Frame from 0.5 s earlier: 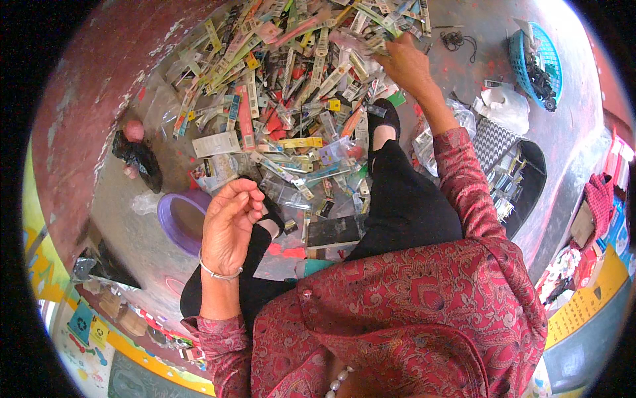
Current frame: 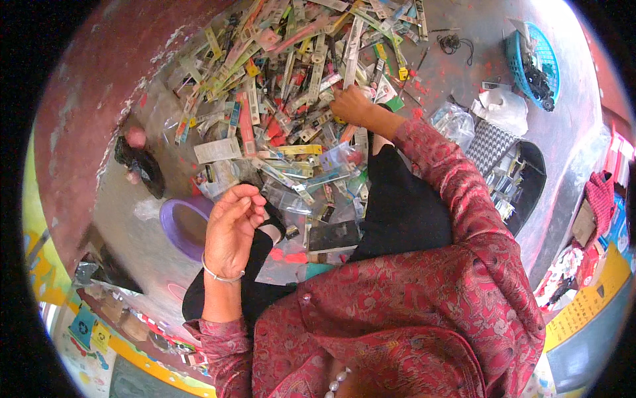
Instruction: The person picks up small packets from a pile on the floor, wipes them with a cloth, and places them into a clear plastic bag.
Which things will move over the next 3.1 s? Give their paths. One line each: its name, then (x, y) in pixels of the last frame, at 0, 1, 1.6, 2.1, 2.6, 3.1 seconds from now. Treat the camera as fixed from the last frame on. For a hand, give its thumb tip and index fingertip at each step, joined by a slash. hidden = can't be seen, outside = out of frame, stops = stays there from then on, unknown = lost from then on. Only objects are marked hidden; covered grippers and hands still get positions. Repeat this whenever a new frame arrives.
bunch of long narrow packets: (352, 55) (170, 205) (169, 184) (194, 216) (174, 181) (175, 198)
white cloth: hidden (295, 269) (288, 232) (319, 248) (306, 234) (296, 241)
left hand: (247, 199)/(254, 190) (217, 238)/(248, 184) (180, 189)/(225, 157) (162, 238)/(197, 178) (180, 189)/(196, 147) (170, 203)/(182, 173)
right hand: (340, 108)/(343, 107) (242, 262)/(237, 233) (248, 222)/(253, 207) (257, 229)/(248, 215) (255, 216)/(250, 203) (247, 231)/(255, 203)

